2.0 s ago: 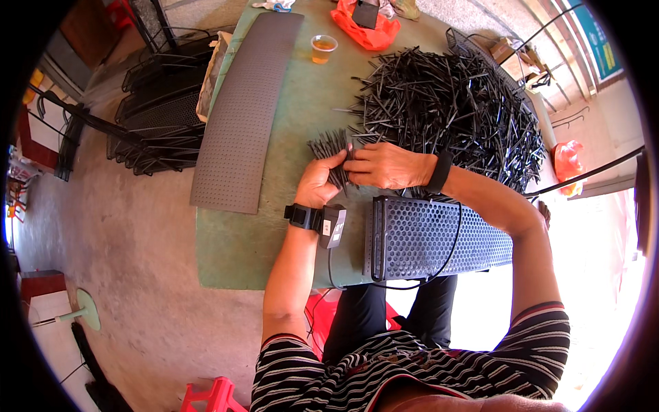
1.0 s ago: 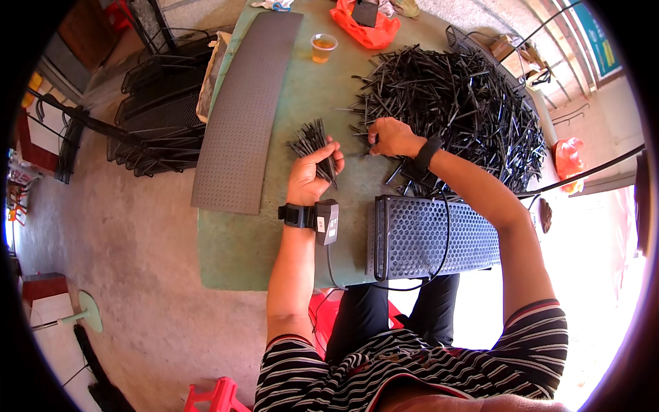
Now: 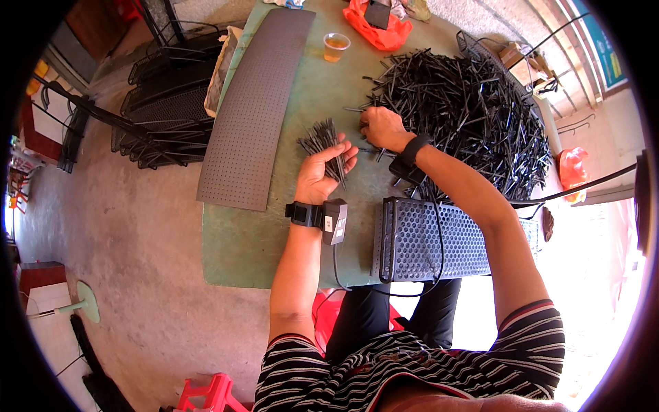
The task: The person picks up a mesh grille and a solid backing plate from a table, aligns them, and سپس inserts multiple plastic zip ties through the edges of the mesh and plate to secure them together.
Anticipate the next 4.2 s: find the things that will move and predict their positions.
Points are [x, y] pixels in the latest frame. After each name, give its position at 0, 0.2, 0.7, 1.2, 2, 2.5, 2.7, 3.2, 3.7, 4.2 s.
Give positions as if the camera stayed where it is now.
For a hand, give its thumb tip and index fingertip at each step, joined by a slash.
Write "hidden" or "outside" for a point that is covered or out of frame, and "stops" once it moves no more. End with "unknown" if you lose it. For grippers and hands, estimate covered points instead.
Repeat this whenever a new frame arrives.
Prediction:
black zip tie: hidden hidden hidden [373, 146] [361, 136] [354, 147] hidden hidden hidden hidden
right hand: [365, 129]/[369, 126] [370, 105]/[373, 104] [378, 134]/[371, 126] [384, 148]/[381, 142] [358, 131]/[359, 133] [369, 177]/[360, 167] [370, 143]/[364, 137] [374, 147]/[374, 143] [362, 133]/[367, 136] [400, 144]/[402, 136]

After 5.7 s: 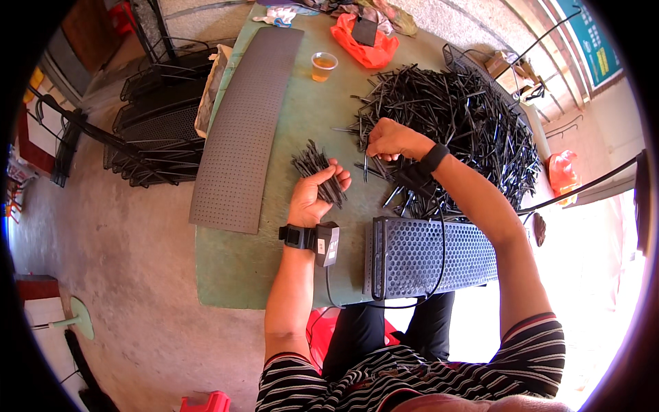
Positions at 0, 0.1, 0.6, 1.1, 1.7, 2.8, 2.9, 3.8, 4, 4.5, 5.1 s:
few black zip ties: [366, 165] [366, 165] [348, 166] [365, 149] [356, 169] hidden hidden hidden hidden hidden hidden
right hand: [372, 153]/[379, 155] [373, 151]/[379, 154] [356, 188]/[351, 179] [364, 148]/[375, 154] [354, 167]/[366, 169] [382, 164]/[382, 159] [380, 165]/[380, 160] [365, 161]/[352, 155] [370, 176]/[345, 167] [408, 190]/[401, 183] [391, 163]/[390, 158]

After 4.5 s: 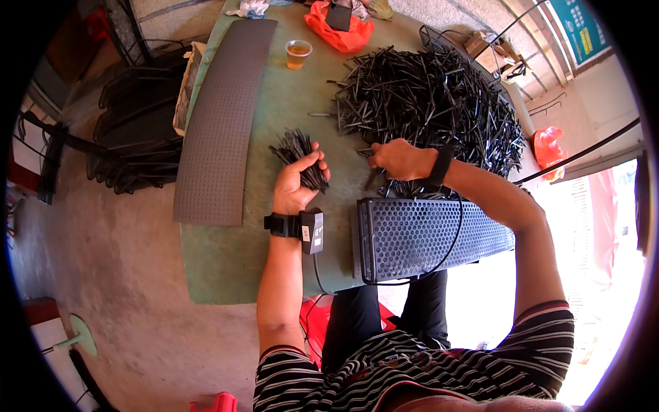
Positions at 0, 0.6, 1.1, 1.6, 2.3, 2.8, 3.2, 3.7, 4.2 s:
right hand: [390, 171]/[382, 163] [371, 145]/[369, 140] [365, 160]/[364, 149] [359, 134]/[361, 131] [363, 132]/[352, 124] [354, 149]/[355, 144] [366, 147]/[363, 142] [362, 168]/[361, 164] [349, 159]/[352, 145]

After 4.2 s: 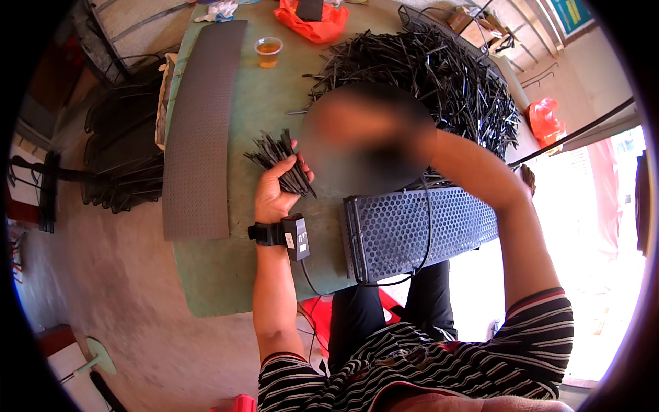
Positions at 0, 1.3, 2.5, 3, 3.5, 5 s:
right hand: [332, 156]/[334, 140] [341, 128]/[347, 131] [332, 131]/[332, 126] [317, 165]/[306, 163] [353, 164]/[358, 151] [299, 140]/[314, 141]

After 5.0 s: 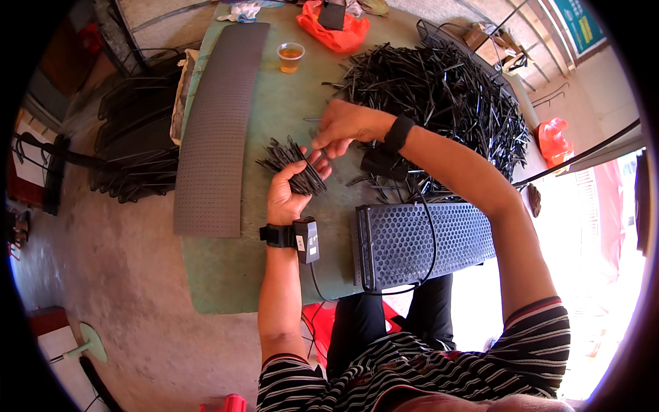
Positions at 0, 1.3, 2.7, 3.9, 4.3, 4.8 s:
bundle of black zip ties: [291, 165] [293, 164] [290, 165] [286, 164] [288, 164] [305, 186]
left hand: [304, 163]/[308, 151] [301, 158]/[302, 146] [301, 160]/[301, 148] [296, 158]/[295, 148] [299, 158]/[297, 149] [315, 186]/[325, 176]
right hand: [315, 147]/[329, 149] [352, 166]/[353, 159] [369, 182]/[368, 174] [349, 166]/[352, 162] [342, 169]/[345, 165] [317, 167]/[328, 173]

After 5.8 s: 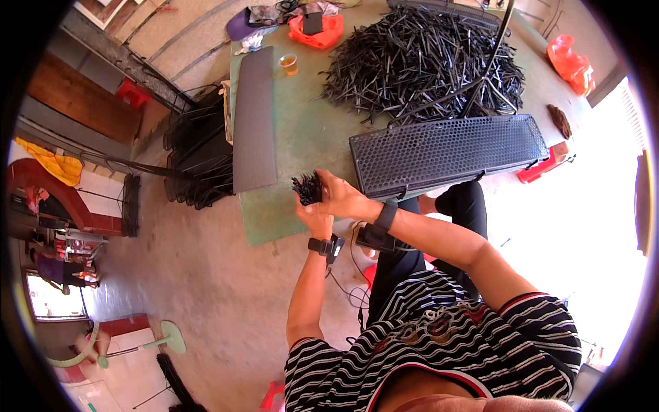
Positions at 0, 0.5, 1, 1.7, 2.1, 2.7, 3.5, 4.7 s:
bundle of black zip ties: [310, 191] [317, 189] [329, 242] [296, 210] [322, 189] [345, 192] [321, 253] [342, 257]
black mesh grille rack: [448, 153] [448, 153] [448, 153] [448, 153] [456, 150] [468, 151] [472, 148] [472, 148]
left hand: [321, 188]/[309, 182] [331, 192]/[316, 186] [333, 259]/[338, 238] [308, 209]/[306, 201] [334, 193]/[331, 189] [358, 195]/[357, 191] [336, 265]/[329, 245] [363, 268]/[356, 256]
right hand: [309, 210]/[319, 172] [313, 206]/[317, 175] [313, 208]/[311, 200] [492, 179]/[483, 184] [499, 157]/[495, 170] [508, 159]/[508, 168] [471, 290]/[465, 292] [497, 275]/[492, 275]

